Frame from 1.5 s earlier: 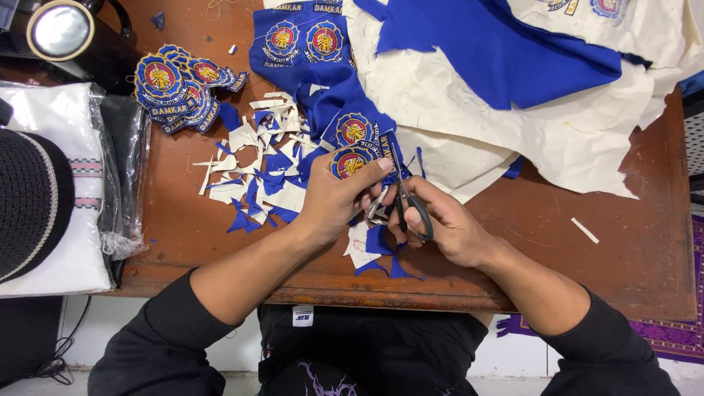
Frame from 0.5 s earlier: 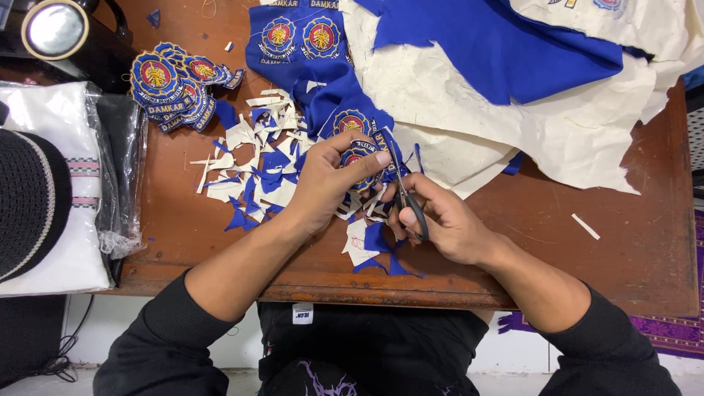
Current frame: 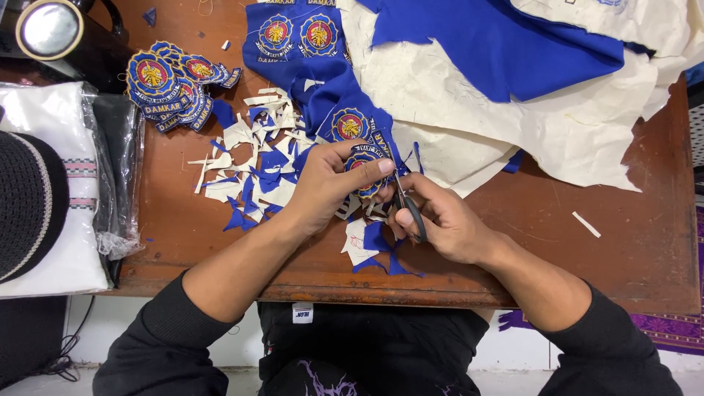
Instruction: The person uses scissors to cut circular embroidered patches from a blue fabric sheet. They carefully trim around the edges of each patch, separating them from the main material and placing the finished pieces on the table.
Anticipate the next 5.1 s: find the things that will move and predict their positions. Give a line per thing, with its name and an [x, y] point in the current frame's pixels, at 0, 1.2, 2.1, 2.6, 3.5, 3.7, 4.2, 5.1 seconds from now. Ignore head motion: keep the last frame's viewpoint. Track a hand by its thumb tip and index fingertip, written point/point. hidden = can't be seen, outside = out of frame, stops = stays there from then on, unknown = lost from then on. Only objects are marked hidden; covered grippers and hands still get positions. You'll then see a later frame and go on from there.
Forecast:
left hand: [392, 162]/[387, 170] [389, 168]/[375, 159] [388, 166]/[378, 159] [386, 162]/[376, 169] [387, 166]/[376, 177] [386, 167]/[375, 178] [380, 165]/[375, 165] [384, 168]/[381, 168]
right hand: [395, 211]/[382, 201] [399, 206]/[385, 194] [416, 210]/[393, 206] [406, 213]/[390, 206] [407, 217]/[390, 206] stops

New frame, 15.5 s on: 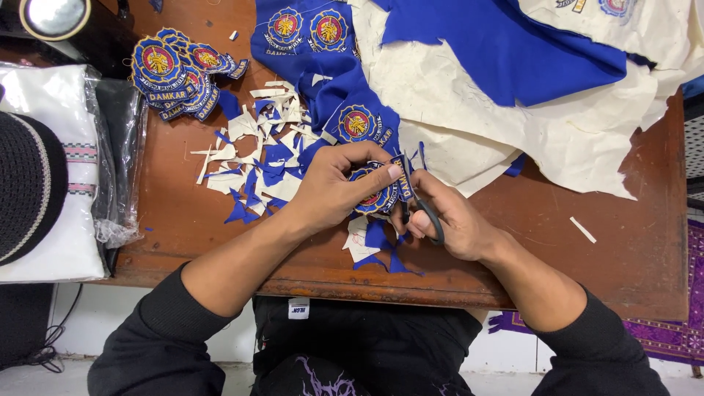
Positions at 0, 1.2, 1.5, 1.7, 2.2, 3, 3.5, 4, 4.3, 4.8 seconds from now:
right hand: [413, 219]/[396, 203] [407, 222]/[396, 203] [398, 219]/[394, 206] [402, 222]/[401, 199] [402, 223]/[400, 205] [402, 223]/[394, 195] [404, 226]/[397, 198] stops

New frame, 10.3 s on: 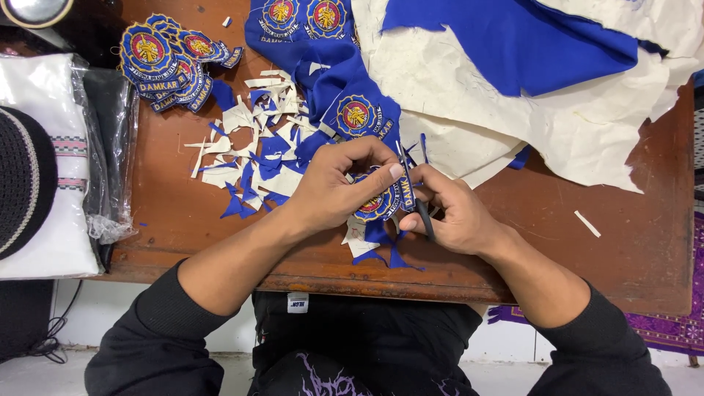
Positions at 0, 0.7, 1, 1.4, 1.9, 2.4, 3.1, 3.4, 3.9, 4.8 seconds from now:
right hand: [400, 223]/[402, 194] [399, 225]/[401, 195] [396, 224]/[401, 194] [398, 227]/[399, 194] [397, 220]/[401, 195] [399, 221]/[403, 195] [398, 225]/[401, 196] [401, 224]/[404, 196] [400, 225]/[399, 200] [423, 221]/[394, 195]

